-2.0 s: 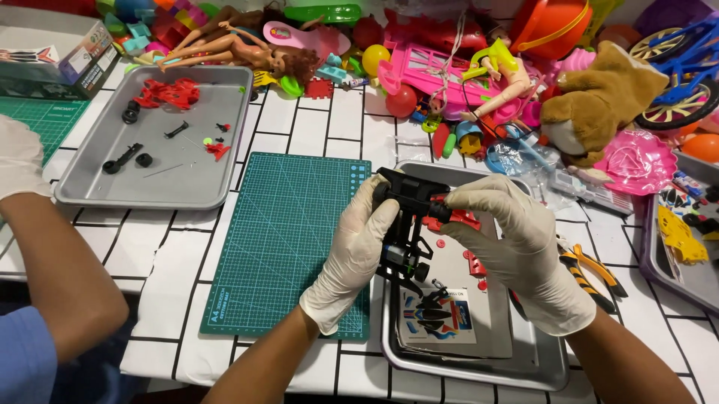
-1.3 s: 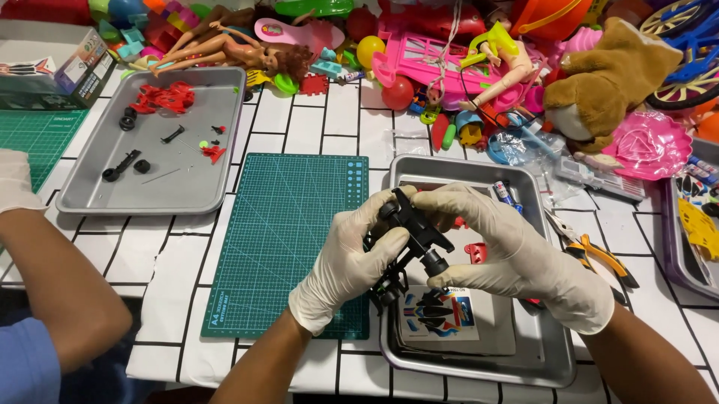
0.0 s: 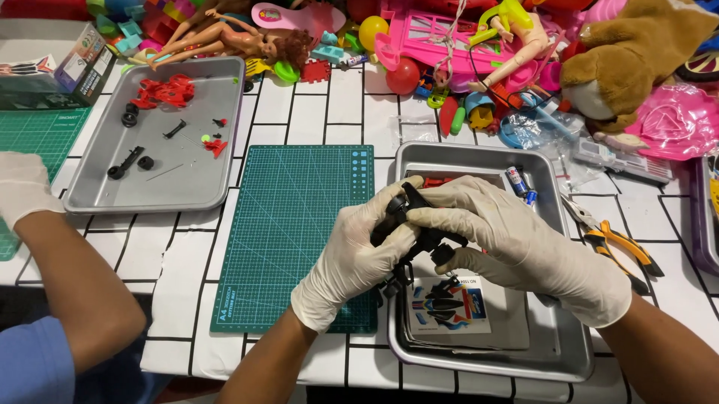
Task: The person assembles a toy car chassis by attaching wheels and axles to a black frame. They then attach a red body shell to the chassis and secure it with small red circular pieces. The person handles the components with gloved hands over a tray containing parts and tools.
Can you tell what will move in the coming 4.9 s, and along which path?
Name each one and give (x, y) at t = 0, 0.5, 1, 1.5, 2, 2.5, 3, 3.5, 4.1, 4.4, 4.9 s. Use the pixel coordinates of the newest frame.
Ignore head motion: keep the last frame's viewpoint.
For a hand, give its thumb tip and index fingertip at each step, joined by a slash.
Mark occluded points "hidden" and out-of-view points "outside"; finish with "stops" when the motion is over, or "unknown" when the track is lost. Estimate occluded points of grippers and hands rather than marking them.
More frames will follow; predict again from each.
black toy car chassis: (410, 238) (413, 241) (411, 240) (411, 238) (415, 238) (415, 243) (415, 242) (411, 241) (414, 242) (412, 236) (417, 225)
left hand: (415, 228)/(420, 183) (413, 228)/(420, 182) (411, 222)/(421, 180) (411, 223)/(421, 183) (414, 227)/(419, 182) (413, 227)/(428, 204) (415, 230)/(424, 191) (412, 229)/(419, 186) (414, 229)/(424, 195) (411, 222)/(417, 185) (403, 205)/(402, 197)
right hand: (430, 265)/(416, 214) (441, 273)/(418, 210) (437, 280)/(415, 204) (432, 271)/(413, 205) (440, 270)/(419, 209) (426, 270)/(418, 211) (450, 271)/(422, 221) (443, 274)/(418, 212) (443, 267)/(420, 219) (442, 262)/(420, 202) (448, 215)/(447, 168)

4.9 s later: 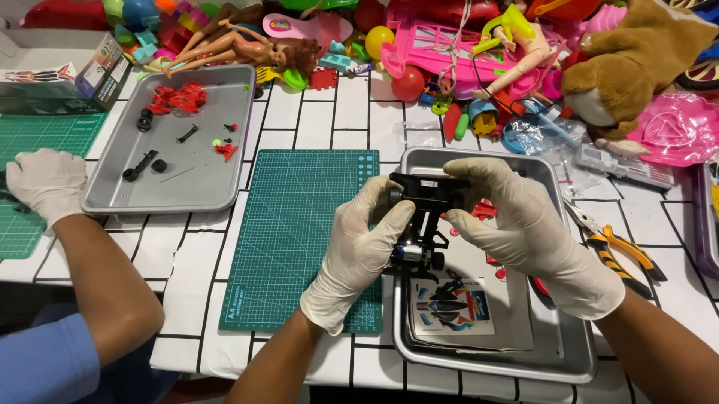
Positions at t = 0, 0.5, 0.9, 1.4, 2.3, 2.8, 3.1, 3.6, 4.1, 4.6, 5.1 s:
right hand: (451, 216)/(450, 170) (449, 214)/(446, 172) (445, 209)/(447, 188) (446, 210)/(445, 186) (445, 205)/(442, 187) (445, 205)/(443, 180) (443, 205)/(441, 180) (443, 204)/(444, 186) (453, 213)/(448, 186) (451, 230)/(450, 215) (446, 238)/(446, 225)

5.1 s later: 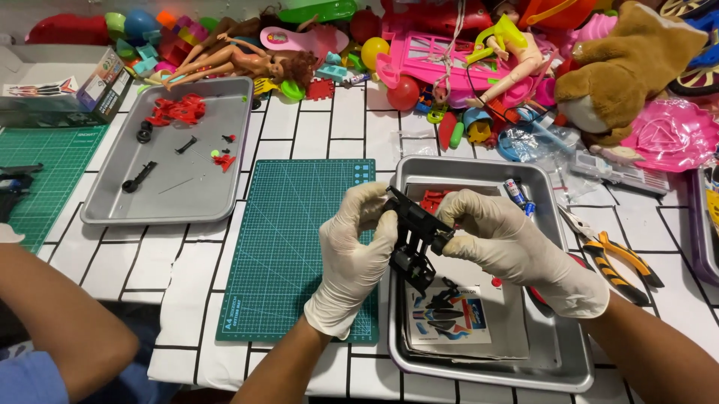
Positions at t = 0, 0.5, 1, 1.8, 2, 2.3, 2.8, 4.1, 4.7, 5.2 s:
black toy car chassis: (415, 238) (419, 250) (445, 261) (462, 228) (442, 204) (434, 214) (448, 204) (384, 175) (385, 173) (390, 167)
left hand: (391, 209)/(392, 198) (397, 217)/(409, 207) (427, 223)/(435, 212) (431, 201)/(437, 188) (416, 184)/(412, 163) (415, 193)/(410, 170) (437, 221)/(436, 197) (375, 182)/(386, 178) (394, 189)/(389, 175) (399, 207)/(389, 171)
right hand: (439, 246)/(439, 234) (436, 223)/(433, 212) (447, 219)/(442, 210) (487, 183)/(473, 173) (511, 171)/(486, 168) (461, 205)/(460, 172) (478, 177)/(480, 152) (453, 244)/(445, 234) (442, 278)/(436, 266) (446, 283)/(442, 276)

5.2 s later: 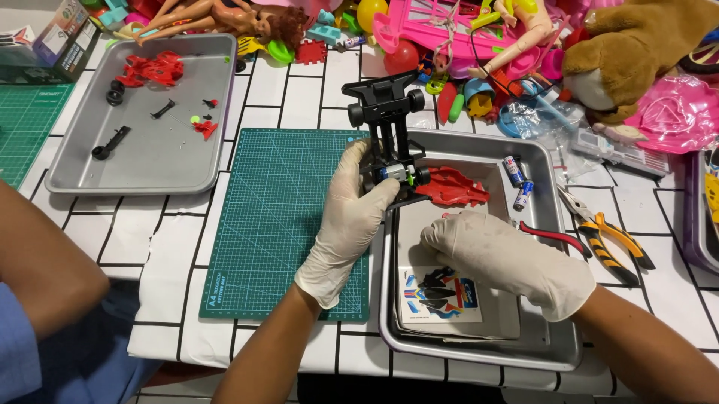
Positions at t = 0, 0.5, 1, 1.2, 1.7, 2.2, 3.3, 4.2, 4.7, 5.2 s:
black toy car chassis: (389, 140) (390, 143) (396, 147) (393, 145) (427, 173) (440, 189) (431, 170) (438, 169) stops
small black plastic brace: hidden hidden hidden hidden (457, 184) (441, 179) (435, 166) (438, 169) stops
left hand: (397, 184)/(388, 145) (396, 178)/(387, 144) (398, 178)/(389, 143) (394, 175)/(383, 140) (424, 198)/(415, 162) (434, 214)/(435, 174) (421, 197)/(415, 156) (429, 204)/(417, 165) stops
right hand: (441, 264)/(437, 256) (433, 285)/(426, 263) (430, 277)/(432, 261) (435, 270)/(433, 261) (472, 194)/(459, 183) (452, 174)/(454, 175) (453, 172)/(455, 160) (449, 174)/(444, 159) stops

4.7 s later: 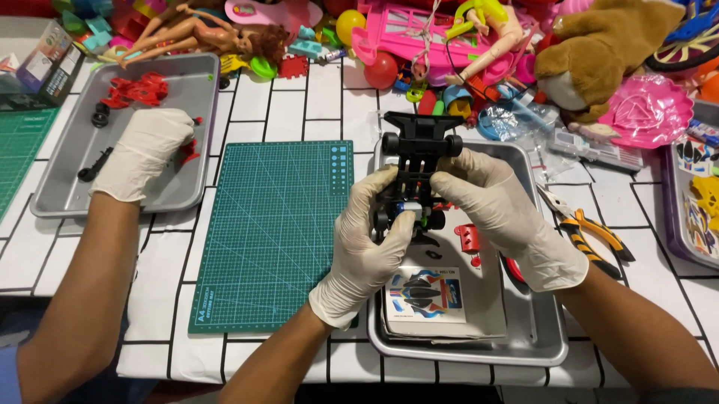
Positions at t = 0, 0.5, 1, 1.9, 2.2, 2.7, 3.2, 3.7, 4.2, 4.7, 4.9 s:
black toy car chassis: (417, 177) (415, 178) (411, 179) (408, 193) (410, 195) (411, 192) (363, 170) (385, 167) (386, 171) (367, 165) (361, 165)
red car body shell: (440, 205) (440, 205) (440, 205) (440, 205) (440, 205) (440, 205) (440, 205) (440, 205) (441, 212) (422, 196) (432, 180)
left hand: (409, 213)/(393, 173) (409, 213)/(394, 170) (405, 203)/(398, 168) (399, 183)/(406, 178) (397, 185)/(406, 176) (404, 189)/(406, 181) (373, 172)/(364, 154) (390, 190)/(379, 164) (386, 186)/(378, 163) (372, 181)/(360, 155) (364, 177)/(355, 154)
right hand: (427, 178)/(421, 164) (425, 178)/(418, 164) (423, 178)/(415, 162) (414, 188)/(406, 176) (413, 186)/(404, 176) (410, 190)/(403, 174) (426, 212)/(420, 193) (468, 254)/(472, 229) (452, 222)/(459, 197) (450, 203)/(436, 160) (456, 183)/(450, 135)

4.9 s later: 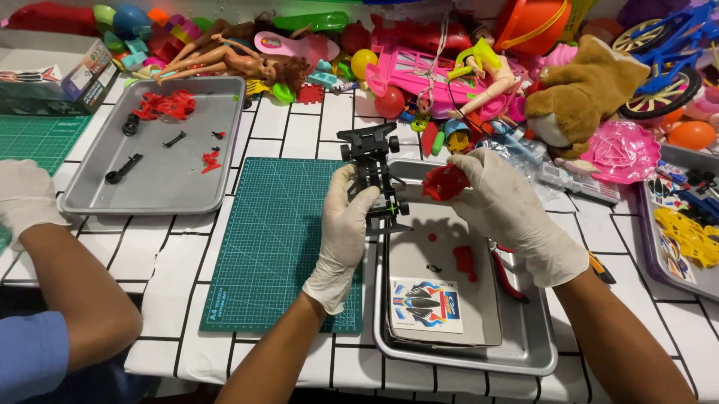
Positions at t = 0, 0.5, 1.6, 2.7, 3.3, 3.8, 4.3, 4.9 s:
black toy car chassis: (375, 177) (386, 188) (402, 203) (397, 201) (398, 195) (404, 187) (380, 185) (328, 238)
red car body shell: (445, 183) (449, 173) (414, 196) (398, 196) (380, 192) (394, 171) (418, 162) (508, 218)
left hand: (378, 188)/(370, 168) (390, 193)/(376, 177) (421, 208)/(410, 181) (410, 205)/(402, 174) (409, 206)/(392, 168) (411, 211)/(401, 161) (389, 198)/(383, 173) (329, 223)/(314, 217)
right hand: (456, 201)/(453, 158) (430, 189)/(439, 144) (422, 190)/(429, 185) (432, 214)/(411, 180) (434, 209)/(410, 178) (418, 217)/(420, 162) (435, 216)/(436, 151) (475, 246)/(479, 190)

